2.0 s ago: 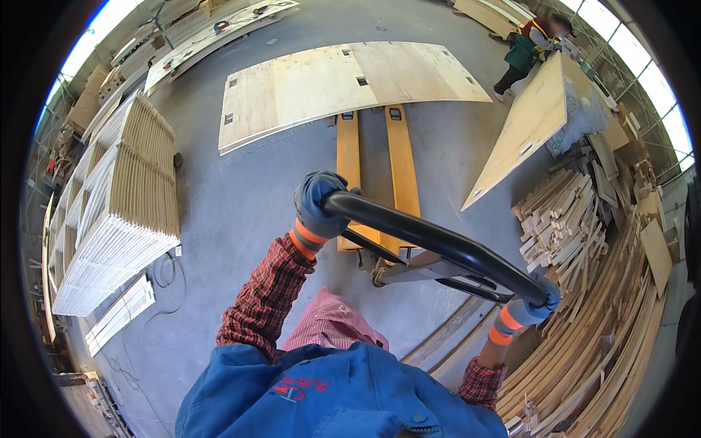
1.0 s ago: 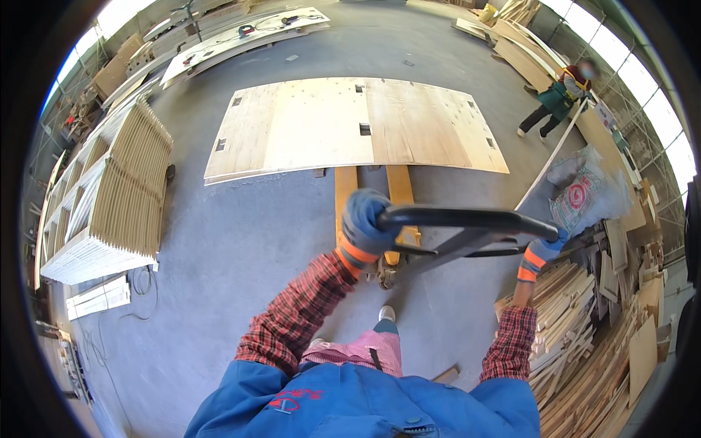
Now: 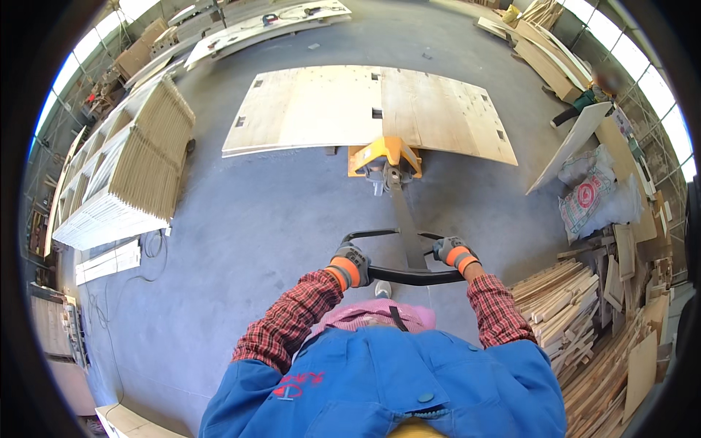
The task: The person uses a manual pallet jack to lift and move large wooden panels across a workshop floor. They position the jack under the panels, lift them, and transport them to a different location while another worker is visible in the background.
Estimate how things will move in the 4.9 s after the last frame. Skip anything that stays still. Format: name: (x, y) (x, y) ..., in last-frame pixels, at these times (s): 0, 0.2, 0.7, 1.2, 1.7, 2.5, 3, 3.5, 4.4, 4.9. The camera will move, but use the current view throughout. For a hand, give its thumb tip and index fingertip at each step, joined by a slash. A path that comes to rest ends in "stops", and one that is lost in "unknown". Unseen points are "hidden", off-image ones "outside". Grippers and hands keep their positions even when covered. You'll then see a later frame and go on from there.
yellow manual pallet jack: (388, 166) (379, 165) (386, 161) (397, 158) (396, 159) (391, 158) (390, 160) (391, 150) (403, 151) (403, 153)
left hand: (369, 276)/(358, 273) (363, 264)/(353, 260) (340, 315)/(342, 311) (348, 263)/(355, 259) (355, 273)/(355, 268) (359, 272)/(361, 266) (345, 326)/(353, 319) (360, 265)/(361, 262) (357, 282)/(360, 275) (352, 293)/(360, 290)
right hand: (435, 249)/(437, 252) (442, 257)/(445, 254) (411, 327)/(414, 316) (429, 273)/(441, 264) (429, 281)/(438, 271) (444, 254)/(444, 256) (415, 319)/(417, 320) (451, 244)/(456, 244) (446, 266)/(445, 262) (439, 276)/(441, 275)

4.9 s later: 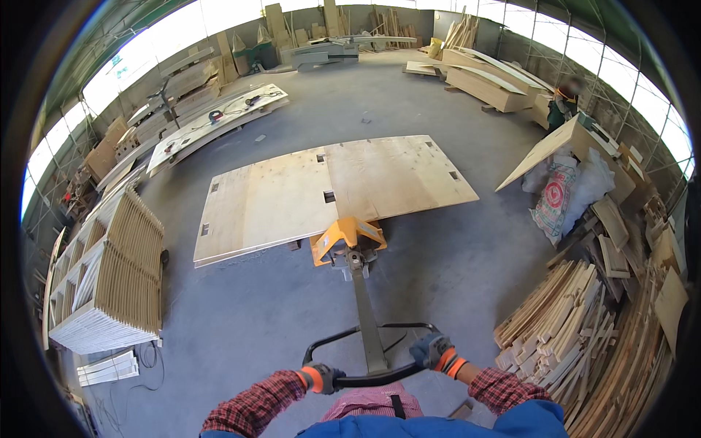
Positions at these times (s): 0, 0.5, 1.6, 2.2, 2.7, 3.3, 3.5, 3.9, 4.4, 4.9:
left hand: (334, 389)/(342, 384) (344, 410)/(348, 401) (331, 391)/(342, 385) (344, 408)/(351, 401) (330, 357)/(332, 352) (334, 379)/(341, 371) (327, 351)/(331, 346) (344, 405)/(348, 400) (331, 373)/(332, 367) (328, 377)/(333, 371)
right hand: (416, 354)/(418, 352) (413, 385)/(417, 385) (416, 358)/(417, 358) (414, 383)/(416, 382) (424, 310)/(423, 312) (422, 338)/(420, 338) (422, 303)/(420, 304) (415, 377)/(416, 376) (419, 335)/(417, 334) (420, 339)/(418, 339)

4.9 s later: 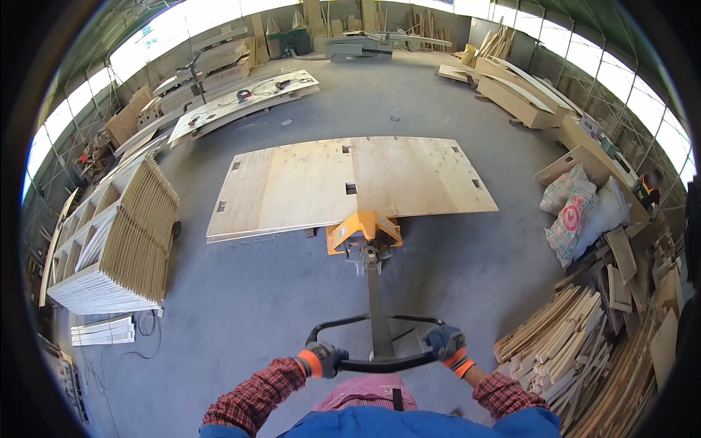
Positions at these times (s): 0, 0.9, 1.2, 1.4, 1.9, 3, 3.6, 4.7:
left hand: (334, 367)/(339, 363) (334, 351)/(339, 345) (337, 384)/(344, 379) (338, 400)/(348, 395) (338, 365)/(342, 361) (344, 402)/(350, 395) (339, 377)/(341, 374) (339, 399)/(343, 396)
right hand: (430, 340)/(428, 340) (430, 324)/(428, 323) (424, 363)/(422, 362) (416, 384)/(417, 383) (432, 340)/(430, 341) (416, 384)/(418, 385) (425, 358)/(426, 361) (418, 385)/(422, 386)

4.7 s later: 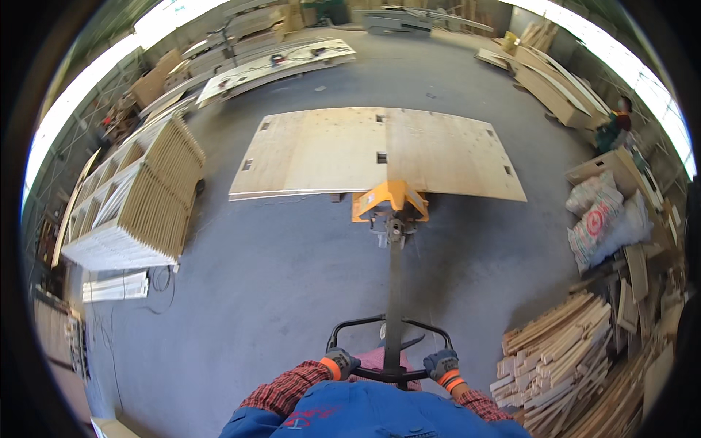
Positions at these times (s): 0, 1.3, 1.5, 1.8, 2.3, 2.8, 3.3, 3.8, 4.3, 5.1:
yellow manual pallet jack: (393, 208) (383, 235) (372, 252) (376, 271) (413, 256) (405, 242) (379, 216) (286, 186) (237, 149) (247, 93)
stack of plywood panels with square cutouts: (380, 147) (380, 147) (380, 147) (366, 190) (413, 170) (398, 159) (384, 143) (306, 124) (264, 102) (278, 64)
left hand: (347, 369)/(351, 366) (331, 311)/(329, 306) (318, 332)/(315, 328) (306, 301)/(303, 287) (285, 248)/(283, 241) (352, 347)/(344, 342) (311, 301)/(299, 289) (229, 228)/(220, 209) (191, 155)/(187, 145) (224, 79)/(222, 77)
right hand: (427, 364)/(430, 365) (456, 323)/(461, 323) (446, 348)/(453, 347) (463, 323)/(470, 317) (471, 261)/(481, 255) (455, 198)/(470, 185) (393, 156)/(404, 143) (331, 127)/(338, 119) (281, 101)/(288, 96) (268, 82)/(269, 75)

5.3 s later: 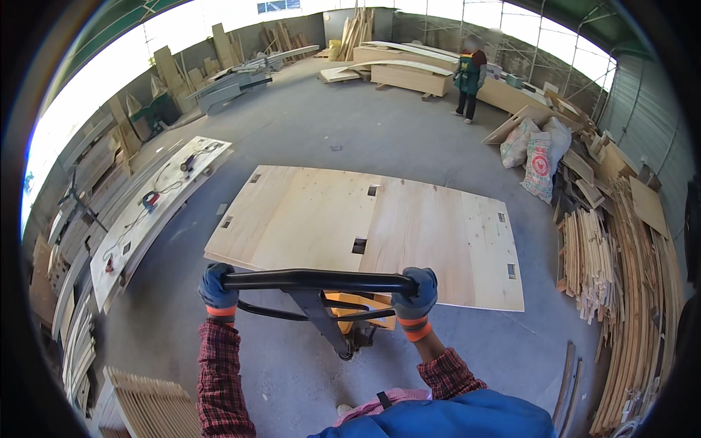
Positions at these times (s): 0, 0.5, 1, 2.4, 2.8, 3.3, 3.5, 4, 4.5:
yellow manual pallet jack: (357, 315) (353, 267) (360, 227) (418, 156) (431, 148) (439, 145) (427, 162) (426, 142) (426, 142)
stack of plywood panels with square cutouts: (365, 227) (353, 178) (349, 144) (403, 95) (424, 89) (432, 98) (414, 113) (355, 162) (355, 162)
left hand: (231, 273)/(226, 270) (276, 188)/(275, 184) (321, 146)/(320, 140) (415, 94)/(414, 90) (416, 90)/(415, 88) (395, 87)/(391, 87) (404, 96)/(398, 95) (461, 112)/(458, 113) (461, 118)/(459, 120)
right hand: (396, 279)/(406, 272) (404, 221)/(412, 212) (425, 175)/(431, 167) (475, 117)/(478, 113) (474, 110)/(477, 107) (471, 99)/(469, 100) (476, 104)/(474, 103) (504, 125)/(505, 127) (492, 104)/(492, 104)

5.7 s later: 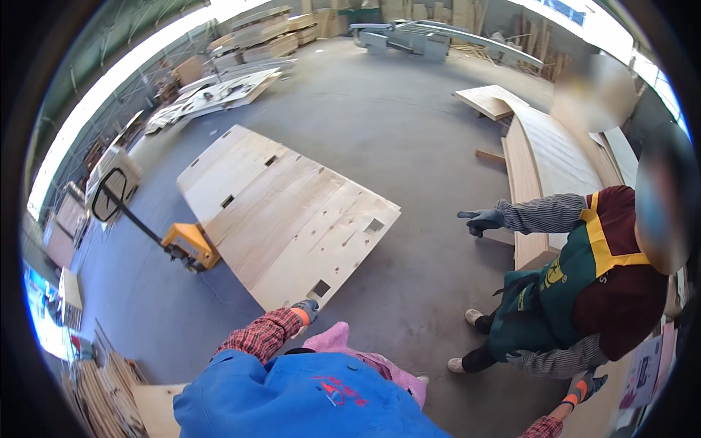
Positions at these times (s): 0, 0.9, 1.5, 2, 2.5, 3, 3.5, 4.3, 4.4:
left hand: (317, 313)/(316, 308) (297, 166)/(270, 148) (275, 158)/(254, 140) (265, 156)/(247, 142) (280, 142)/(259, 130) (323, 269)/(326, 277) (307, 284)/(315, 292) (319, 294)/(311, 278) (326, 334)/(319, 319)
right hand: (598, 369)/(606, 378) (576, 322)/(581, 318) (564, 325)/(568, 318) (557, 319)/(564, 315) (559, 338)/(569, 330) (546, 324)/(551, 321) (514, 329)/(516, 324) (483, 341)/(483, 338) (476, 339)/(475, 335)

